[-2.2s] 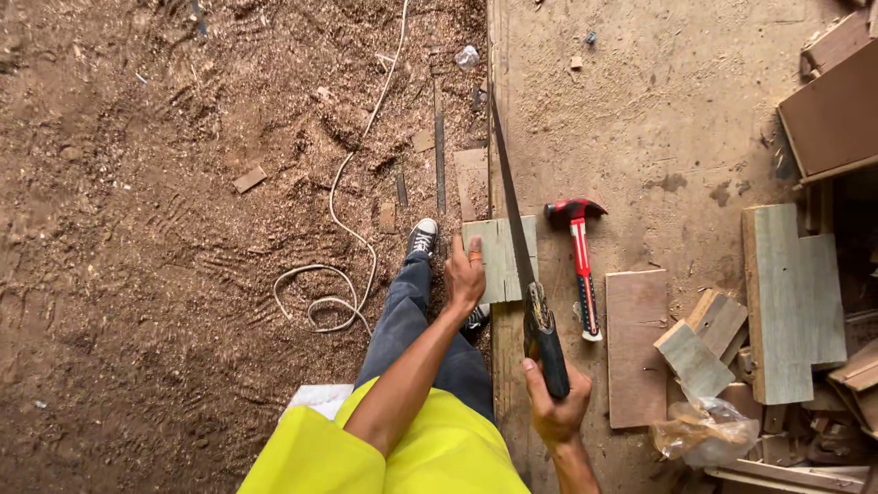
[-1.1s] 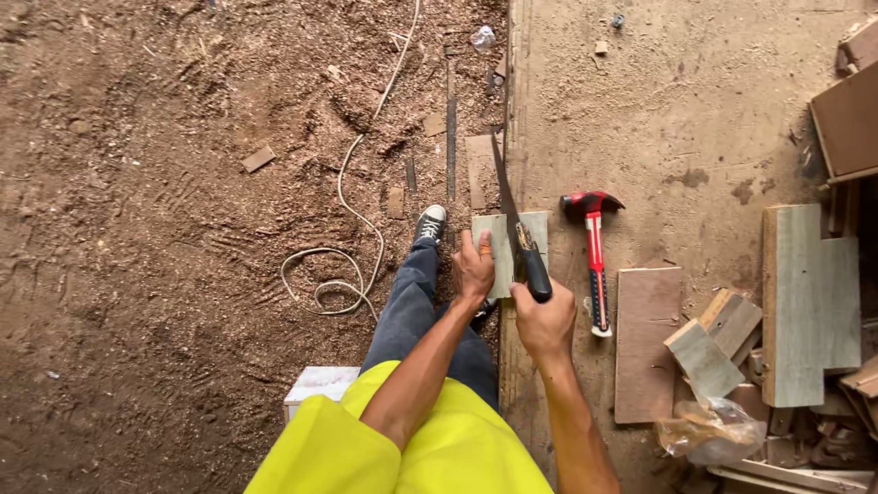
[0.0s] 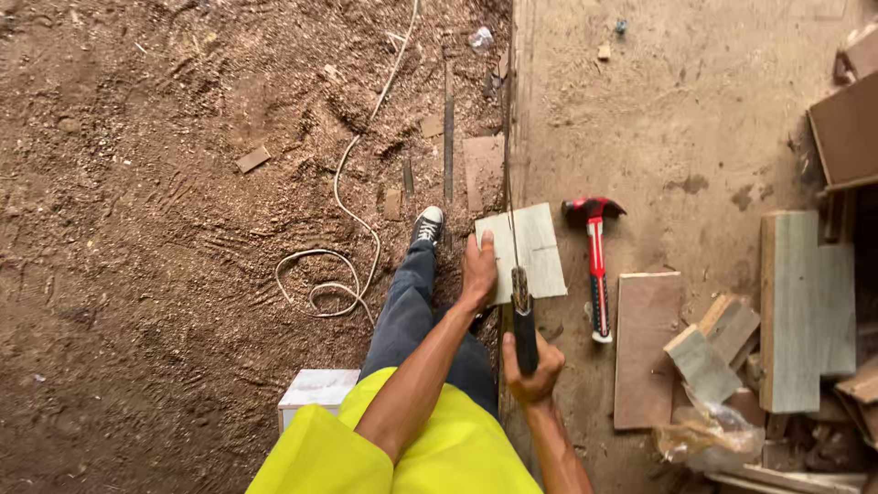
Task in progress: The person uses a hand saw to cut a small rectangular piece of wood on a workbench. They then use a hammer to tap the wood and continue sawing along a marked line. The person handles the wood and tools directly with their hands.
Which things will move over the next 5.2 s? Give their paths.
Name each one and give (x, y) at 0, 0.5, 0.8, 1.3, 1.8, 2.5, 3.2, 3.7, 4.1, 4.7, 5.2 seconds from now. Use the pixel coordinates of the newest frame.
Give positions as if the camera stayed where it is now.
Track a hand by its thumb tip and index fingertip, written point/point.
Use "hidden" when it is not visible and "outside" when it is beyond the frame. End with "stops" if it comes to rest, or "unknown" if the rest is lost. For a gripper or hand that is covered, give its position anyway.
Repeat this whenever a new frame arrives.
hand saw with black handle: (517, 268) (526, 279) (535, 287) (534, 277) (528, 285) (538, 311) (510, 221) (529, 214) (548, 291) (548, 286) (566, 282)
small square grey-green wood piece with saw cuts: (521, 254) (512, 254) (515, 255) (515, 233) (512, 234) (515, 238) (507, 228) (524, 216) (519, 238) (521, 228) (524, 223)
left hand: (491, 227)/(491, 235) (487, 230)/(480, 240) (492, 236)/(481, 240) (518, 261)/(471, 213) (536, 267)/(464, 212) (534, 266)/(471, 207) (530, 266)/(475, 209) (531, 267)/(481, 209) (533, 274)/(480, 212) (536, 270)/(480, 208) (540, 265)/(484, 204)
right hand: (512, 326)/(520, 336) (532, 374)/(537, 389) (541, 388)/(546, 403) (537, 354)/(555, 360) (531, 369)/(550, 371) (545, 375)/(557, 359) (523, 256)/(529, 251) (546, 265)/(547, 272) (572, 340)/(576, 326) (573, 358)/(586, 338) (594, 352)/(595, 340)

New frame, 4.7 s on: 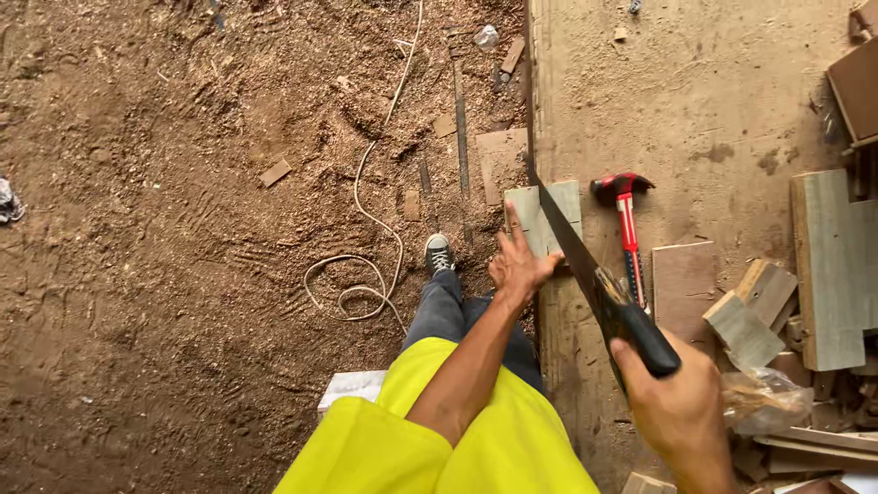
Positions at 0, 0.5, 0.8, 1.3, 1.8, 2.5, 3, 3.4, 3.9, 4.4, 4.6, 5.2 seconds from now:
hand saw with black handle: (587, 274) (604, 269) (546, 184) (541, 179) (576, 223) (542, 186) (575, 212) (614, 268) (591, 250) (570, 226) (614, 298) (598, 280)
right hand: (621, 343)/(629, 323) (640, 336)/(638, 325) (566, 216)/(573, 222) (564, 226)/(568, 235) (591, 271)/(594, 270) (566, 213)/(573, 223) (595, 245)/(598, 260) (656, 328)/(656, 334) (625, 308)/(625, 318) (603, 277)/(607, 288) (650, 343)/(649, 312) (628, 318)/(627, 317)

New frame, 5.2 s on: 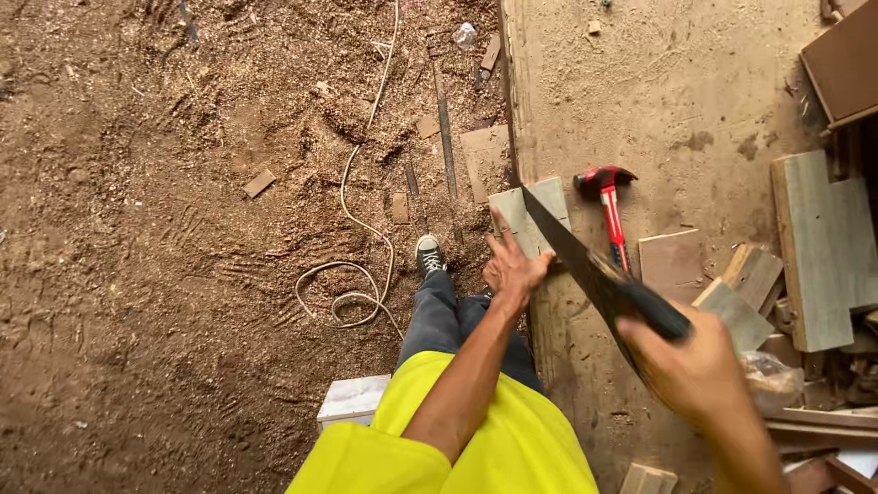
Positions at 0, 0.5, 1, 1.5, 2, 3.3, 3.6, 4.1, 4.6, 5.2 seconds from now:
hand saw with black handle: (589, 273) (591, 263) (565, 205) (548, 191) (612, 254) (604, 234) (551, 182) (566, 212) (580, 217) (650, 226)
small square grey-green wood piece with saw cuts: (531, 221) (536, 233) (536, 213) (528, 211) (530, 223) (526, 221) (534, 202) (538, 223) (546, 196) (497, 205)
left hand: (554, 248)/(490, 203) (558, 260)/(493, 206) (551, 256)/(490, 203) (552, 251)/(488, 203) (552, 256)/(487, 205) (550, 253)/(483, 204) (552, 247)/(491, 202) (552, 256)/(492, 202) (532, 217)/(499, 175) (470, 224)/(468, 212)
right hand: (619, 310)/(619, 309) (638, 296)/(666, 292) (607, 221)/(631, 195) (574, 212)/(598, 181) (669, 275)/(703, 242) (659, 235)/(694, 204) (569, 203)/(596, 176) (602, 230)/(623, 214) (612, 294)/(640, 286) (723, 344)/(766, 334)

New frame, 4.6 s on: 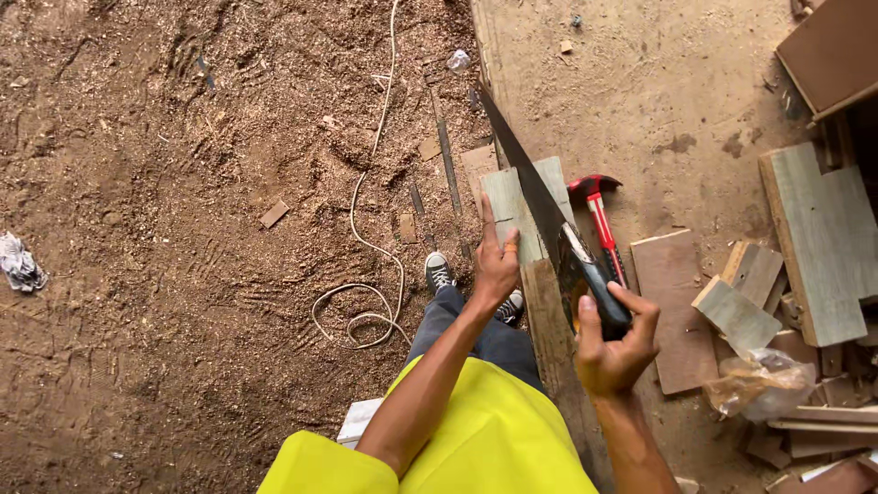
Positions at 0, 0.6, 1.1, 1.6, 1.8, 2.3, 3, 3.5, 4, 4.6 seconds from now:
hand saw with black handle: (551, 226) (609, 230) (733, 210) (744, 220) (778, 222) (829, 252) (523, 242) (519, 247) (514, 241) (546, 306)
small square grey-green wood piece with saw cuts: (527, 210) (483, 222) (449, 269) (518, 245) (561, 249) (535, 247) (511, 252) (515, 245) (518, 243) (523, 243)
left hand: (515, 230)/(480, 193) (457, 241)/(456, 230) (425, 276)/(430, 271) (493, 258)/(491, 253) (538, 259)/(534, 250) (502, 215)/(503, 221) (519, 257)/(449, 227) (529, 270)/(464, 224) (535, 266)/(467, 222) (537, 271)/(467, 225)
right hand: (589, 300)/(616, 290) (690, 341)/(733, 328) (790, 369)/(862, 360) (800, 392)/(870, 378) (823, 402)/outside (865, 455)/outside (543, 301)/(554, 313) (536, 300)/(541, 310) (531, 293)/(542, 310) (602, 386)/(630, 357)

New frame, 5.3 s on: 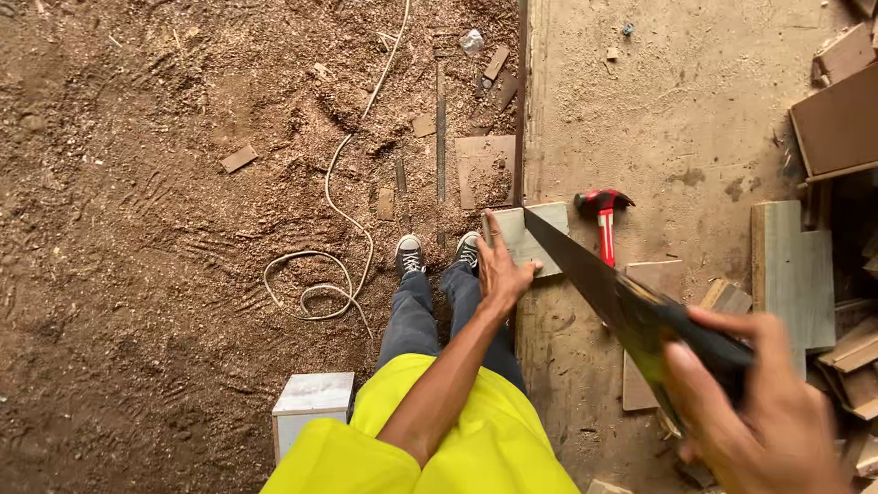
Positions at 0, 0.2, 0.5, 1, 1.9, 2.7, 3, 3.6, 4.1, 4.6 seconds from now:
hand saw with black handle: (609, 295) (619, 299) (543, 245) (551, 233) (531, 211) (532, 223) (545, 213) (565, 278) (617, 309) (531, 197)
right hand: (673, 339)/(700, 308) (712, 357)/(741, 329) (555, 259)/(573, 237) (571, 249)/(592, 234) (541, 213)/(559, 202) (546, 287)/(563, 277) (570, 271)/(587, 262) (601, 324)/(619, 311) (685, 362)/(704, 341) (535, 224)/(552, 215)

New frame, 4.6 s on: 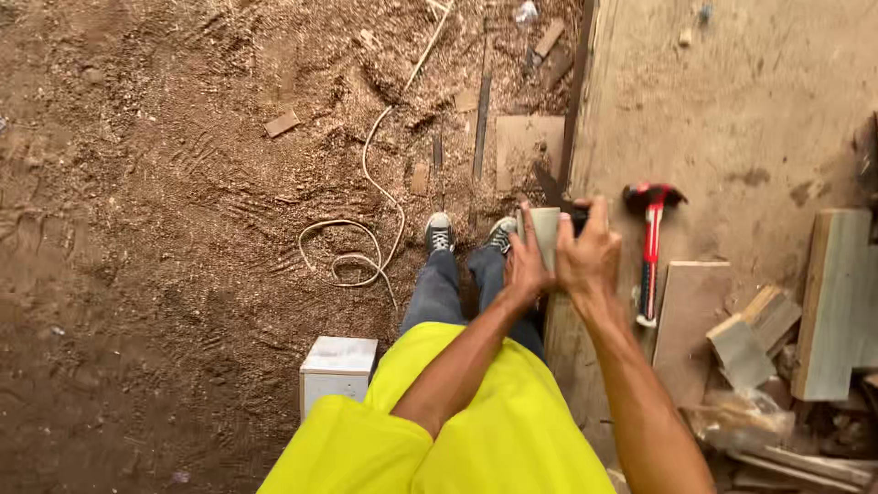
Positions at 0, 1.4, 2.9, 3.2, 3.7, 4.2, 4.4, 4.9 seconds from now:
hand saw with black handle: (560, 202) (586, 276) (568, 223) (634, 255) (607, 277) (634, 311) (617, 301) (604, 269)
right hand: (562, 229)/(580, 221) (615, 340)/(636, 329) (586, 253)/(603, 245) (694, 280)/(709, 268) (657, 321)/(677, 307) (709, 370)/(734, 348) (668, 320)/(685, 311) (645, 290)/(667, 286)

